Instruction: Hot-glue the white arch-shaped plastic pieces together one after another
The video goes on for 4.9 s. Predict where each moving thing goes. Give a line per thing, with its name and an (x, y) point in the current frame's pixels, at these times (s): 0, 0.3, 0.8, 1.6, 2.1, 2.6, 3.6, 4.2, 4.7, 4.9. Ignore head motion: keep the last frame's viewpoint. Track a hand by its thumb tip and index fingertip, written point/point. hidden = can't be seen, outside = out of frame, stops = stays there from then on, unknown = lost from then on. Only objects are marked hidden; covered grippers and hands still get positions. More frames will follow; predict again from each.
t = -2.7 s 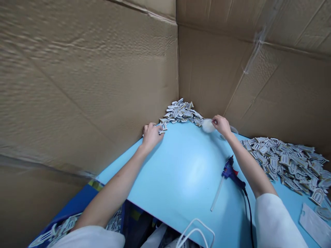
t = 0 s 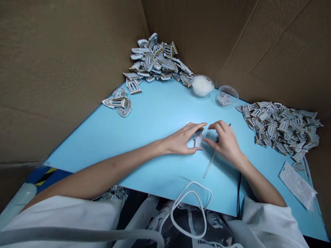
blue hot glue gun: (220, 138) (225, 139) (228, 138) (219, 145) (219, 145) (219, 144) (237, 139) (219, 146) stops
white arch-shaped plastic piece: (198, 141) (200, 142) (201, 141) (201, 141) (201, 142) (201, 142) (203, 142) (204, 144) stops
left hand: (197, 148)/(208, 126) (195, 142)/(203, 136) (198, 144)/(201, 136) (199, 145)/(201, 136) (199, 145)/(201, 137) (199, 145)/(201, 136) (199, 144)/(207, 135) (200, 145)/(202, 139) stops
right hand: (207, 139)/(208, 133) (223, 148)/(228, 142) (226, 142)/(221, 144) (215, 147)/(220, 153) (216, 147)/(221, 153) (216, 147)/(220, 153) (236, 144)/(229, 145) (219, 151)/(218, 155) stops

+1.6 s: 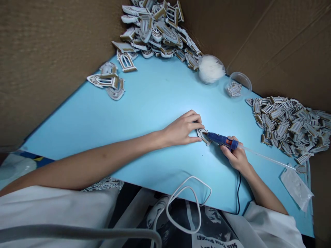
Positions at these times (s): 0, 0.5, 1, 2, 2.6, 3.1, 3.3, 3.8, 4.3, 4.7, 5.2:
blue hot glue gun: (222, 141) (223, 141) (223, 140) (246, 139) (224, 143) (223, 144) (224, 144) (224, 144) (224, 144) (227, 145) (231, 136)
white arch-shaped plastic piece: (204, 136) (204, 137) (204, 137) (206, 138) (208, 140) (207, 141) (208, 141) (208, 141) (208, 141) (209, 142) (207, 140)
left hand: (202, 140)/(205, 131) (202, 140)/(205, 131) (202, 140)/(204, 131) (201, 140)/(211, 130) (203, 141)/(205, 133) (203, 142)/(207, 134) (203, 141)/(207, 134) (203, 142)/(207, 134) (203, 142)/(207, 134) (203, 143)/(207, 135) (202, 142)/(201, 135)
right hand: (220, 145)/(224, 151) (220, 145)/(225, 151) (221, 145)/(224, 151) (245, 145)/(235, 144) (223, 149)/(221, 152) (222, 149)/(222, 152) (222, 149)/(223, 152) (222, 149)/(224, 153) (222, 149)/(223, 153) (226, 148)/(223, 151) (227, 139)/(230, 137)

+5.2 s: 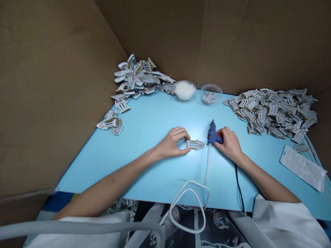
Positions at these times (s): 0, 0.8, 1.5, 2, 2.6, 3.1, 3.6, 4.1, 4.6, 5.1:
blue hot glue gun: (214, 135) (223, 138) (210, 142) (210, 142) (210, 142) (210, 142) (210, 142) (210, 142) (207, 139) (209, 136)
white arch-shaped plastic piece: (122, 105) (122, 105) (118, 105) (115, 104) (167, 123) (184, 133) (184, 138) (185, 139) (186, 136) (191, 143)
left hand: (191, 147)/(189, 142) (255, 106)/(247, 94) (128, 108)/(130, 105) (115, 107)/(118, 106) (163, 125)/(170, 124) (182, 139)/(188, 130) (184, 144)/(189, 122) (184, 144)/(187, 118) (179, 143)/(190, 124) (189, 149)/(188, 142)
right hand: (215, 139)/(217, 137) (214, 141)/(215, 129) (200, 97)/(195, 95) (189, 91)/(186, 92) (179, 92)/(180, 88) (189, 111)/(185, 106) (186, 135)/(179, 137) (185, 135)/(177, 138) (210, 141)/(212, 135) (215, 136)/(213, 138)

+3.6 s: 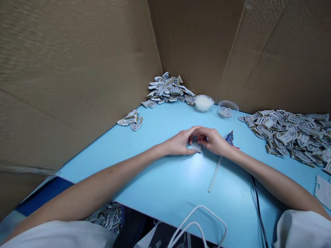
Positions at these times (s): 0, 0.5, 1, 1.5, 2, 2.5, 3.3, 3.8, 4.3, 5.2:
blue hot glue gun: (230, 141) (230, 141) (226, 145) (233, 138) (221, 151) (220, 150) (220, 150) (220, 150) (238, 141) (222, 152)
white arch-shaped plastic piece: (197, 146) (197, 147) (198, 144) (203, 152) (204, 155) (204, 155) (204, 155) (204, 155) (205, 154) (208, 157)
left hand: (197, 151)/(204, 129) (196, 151)/(203, 125) (192, 150)/(205, 132) (201, 158)/(201, 150) (204, 160)/(203, 151) (205, 160)/(204, 151) (205, 160)/(204, 151) (204, 160)/(204, 151) (200, 153)/(205, 150) (201, 155)/(206, 148)
right hand: (200, 142)/(193, 142) (199, 141)/(191, 143) (225, 153)/(227, 147) (233, 145)/(229, 150) (220, 157)/(223, 164) (220, 155)/(227, 164) (220, 156)/(228, 164) (220, 155)/(228, 165) (237, 144)/(233, 153) (222, 158)/(228, 165)

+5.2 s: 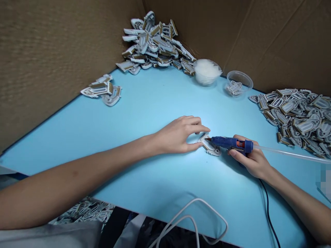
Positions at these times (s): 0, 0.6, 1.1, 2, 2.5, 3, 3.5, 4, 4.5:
blue hot glue gun: (233, 144) (233, 144) (233, 144) (233, 143) (224, 130) (225, 131) (231, 132) (235, 135) (235, 135)
white arch-shaped plastic piece: (125, 66) (125, 66) (125, 66) (125, 66) (125, 66) (125, 66) (129, 67) (134, 69) (137, 70)
right hand: (228, 149)/(234, 156) (229, 149)/(237, 156) (228, 148)/(237, 155) (232, 149)/(231, 151) (232, 142)/(236, 134) (237, 144)/(236, 135) (243, 121)/(241, 118) (215, 74)/(209, 77) (214, 68)/(210, 75)

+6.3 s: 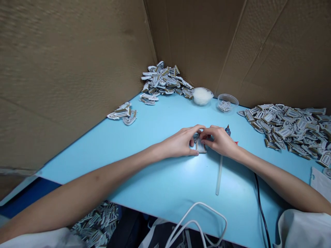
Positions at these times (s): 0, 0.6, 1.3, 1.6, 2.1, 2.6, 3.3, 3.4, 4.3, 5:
blue hot glue gun: (228, 134) (226, 141) (226, 140) (235, 135) (239, 137) (237, 138) (236, 138) (236, 138) (235, 138) (225, 146)
white arch-shaped plastic piece: (201, 145) (199, 144) (207, 146) (201, 140) (202, 144) (204, 145) (211, 149) (213, 152) (205, 137) (200, 138)
left hand: (197, 154)/(207, 131) (198, 144)/(207, 135) (202, 141)/(204, 148) (202, 140)/(199, 135) (203, 145)/(206, 137) (205, 144)/(209, 141) (206, 146)/(211, 147) (207, 151)/(212, 151) (211, 161)/(211, 158) (210, 158)/(209, 158)
right hand: (204, 141)/(200, 142) (227, 150)/(233, 146) (225, 147)/(226, 144) (233, 142)/(230, 143) (231, 143)/(232, 147) (231, 144)/(232, 147) (230, 144)/(232, 147) (229, 145)/(232, 147) (229, 145)/(233, 147) (219, 158)/(222, 153)

